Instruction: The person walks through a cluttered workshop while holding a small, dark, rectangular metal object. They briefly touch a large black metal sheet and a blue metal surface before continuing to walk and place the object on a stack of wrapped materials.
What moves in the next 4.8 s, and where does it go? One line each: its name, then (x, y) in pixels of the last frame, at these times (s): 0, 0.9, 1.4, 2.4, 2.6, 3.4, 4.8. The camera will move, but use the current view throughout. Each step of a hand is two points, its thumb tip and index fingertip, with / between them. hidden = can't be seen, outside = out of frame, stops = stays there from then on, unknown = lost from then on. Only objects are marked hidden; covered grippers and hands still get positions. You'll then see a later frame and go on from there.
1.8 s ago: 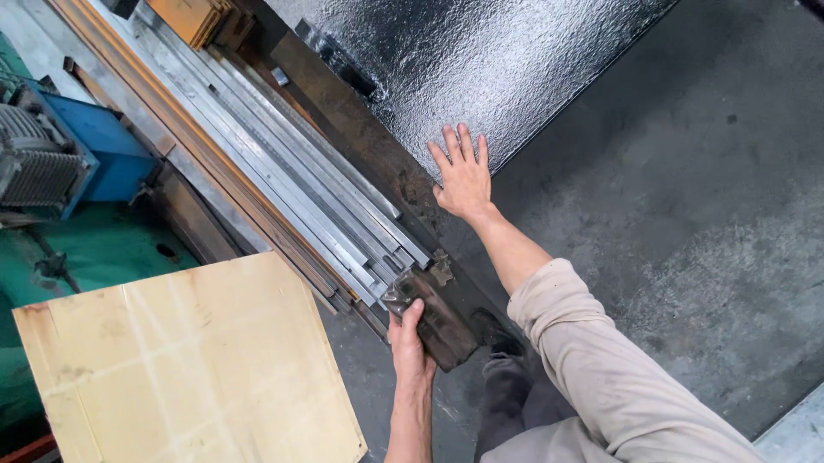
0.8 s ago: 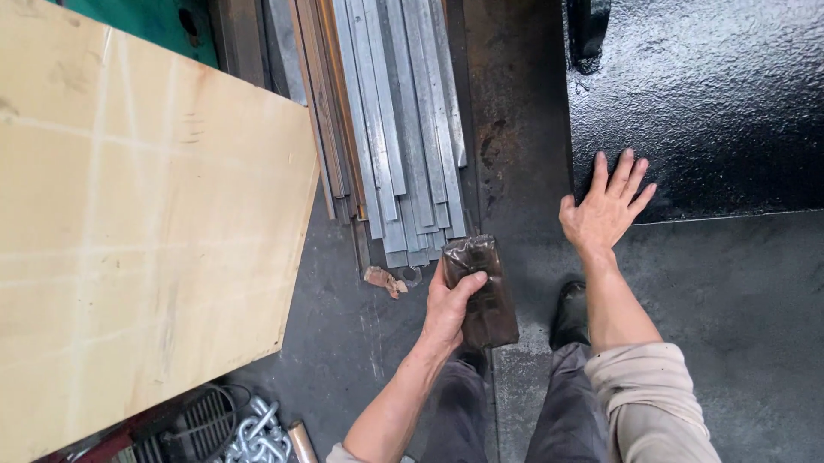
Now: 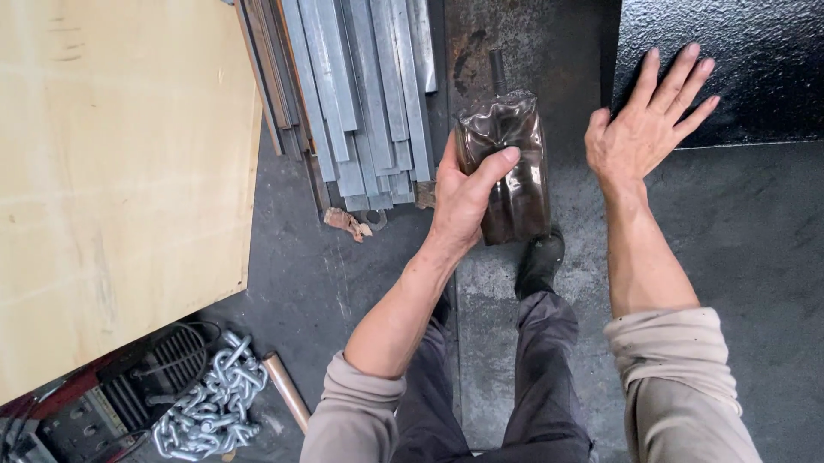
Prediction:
plastic-wrapped remote control with antenna: (505, 170) (563, 163) (567, 177) (582, 178) (588, 168) (588, 178) (622, 151)
large glossy black metal plate: (724, 71) (802, 22) outside (818, 115) (805, 122) (810, 106) outside
left hand: (510, 156)/(497, 125) (579, 171)/(532, 95) (583, 187)/(539, 110) (600, 193)/(555, 121) (604, 177)/(561, 116) (598, 161)/(585, 142) (629, 128)/(612, 110)
right hand: (611, 125)/(658, 59) (661, 116)/(708, 59) (675, 121)/(731, 65) (695, 154)/(744, 101) (704, 155)/(753, 101) (727, 141)/(771, 90) (730, 90)/(799, 29)

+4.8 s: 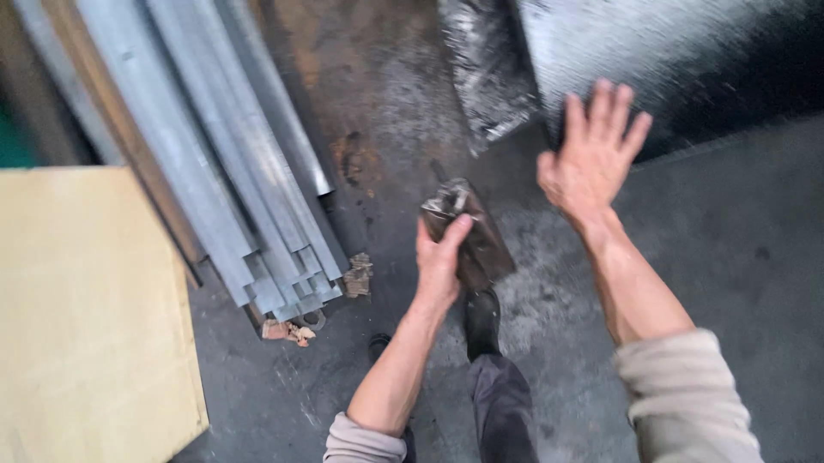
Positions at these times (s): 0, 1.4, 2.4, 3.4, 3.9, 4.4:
plastic-wrapped remote control with antenna: (467, 235) (644, 257) outside outside outside outside
large glossy black metal plate: (669, 71) outside outside outside hidden hidden
left hand: (462, 216)/(449, 200) (664, 217)/(646, 193) outside outside outside outside
right hand: (548, 153)/(573, 98) (632, 352)/(643, 329) outside outside unknown

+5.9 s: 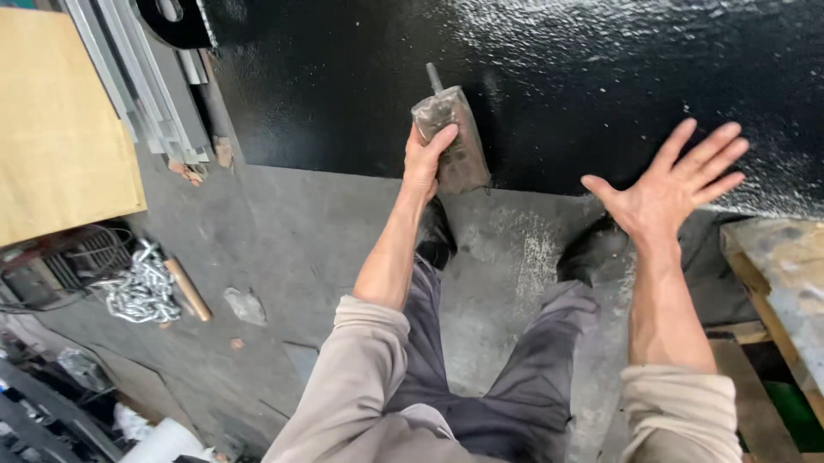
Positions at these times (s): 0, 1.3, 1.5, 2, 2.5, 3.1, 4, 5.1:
plastic-wrapped remote control with antenna: (452, 141) (469, 137) (461, 137) (448, 132) (463, 144) (459, 250) (546, 354) outside
large glossy black metal plate: (515, 90) outside outside outside outside outside stops
left hand: (450, 127)/(440, 106) (472, 116)/(468, 99) (466, 116)/(461, 99) (451, 113)/(445, 97) (468, 117)/(460, 102) (461, 235)/(462, 220) (558, 341)/(561, 297) outside
right hand: (586, 181)/(692, 125) (600, 139)/(702, 76) (594, 143)/(694, 79) (589, 145)/(692, 79) (589, 141)/(681, 83) (601, 177)/(657, 144) (752, 380)/(768, 374) (768, 450)/(756, 433)

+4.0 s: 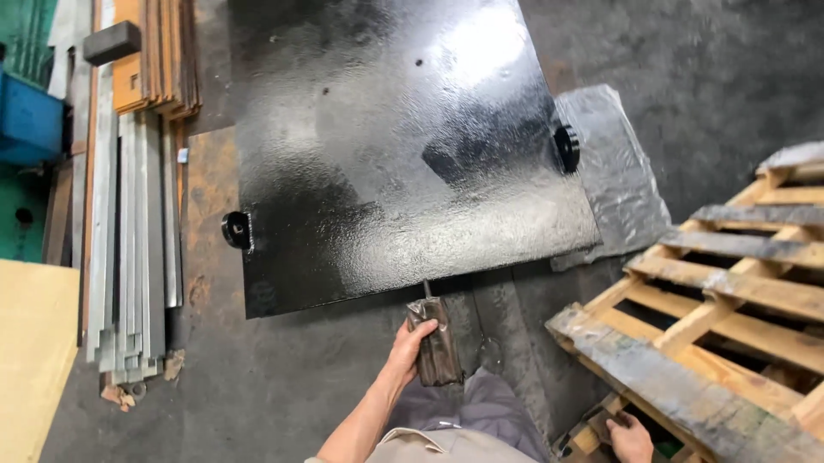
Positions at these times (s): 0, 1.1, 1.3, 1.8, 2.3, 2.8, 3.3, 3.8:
plastic-wrapped remote control with antenna: (434, 341) (518, 245) (557, 222) (688, 104) outside outside outside outside
left hand: (432, 321)/(432, 310) (520, 225)/(519, 224) (564, 202)/(560, 203) (694, 84)/(685, 87) outside outside outside outside
right hand: (608, 410)/(620, 409) (621, 434)/(621, 437) (629, 434)/(631, 439) (818, 300)/(806, 303) outside outside outside outside

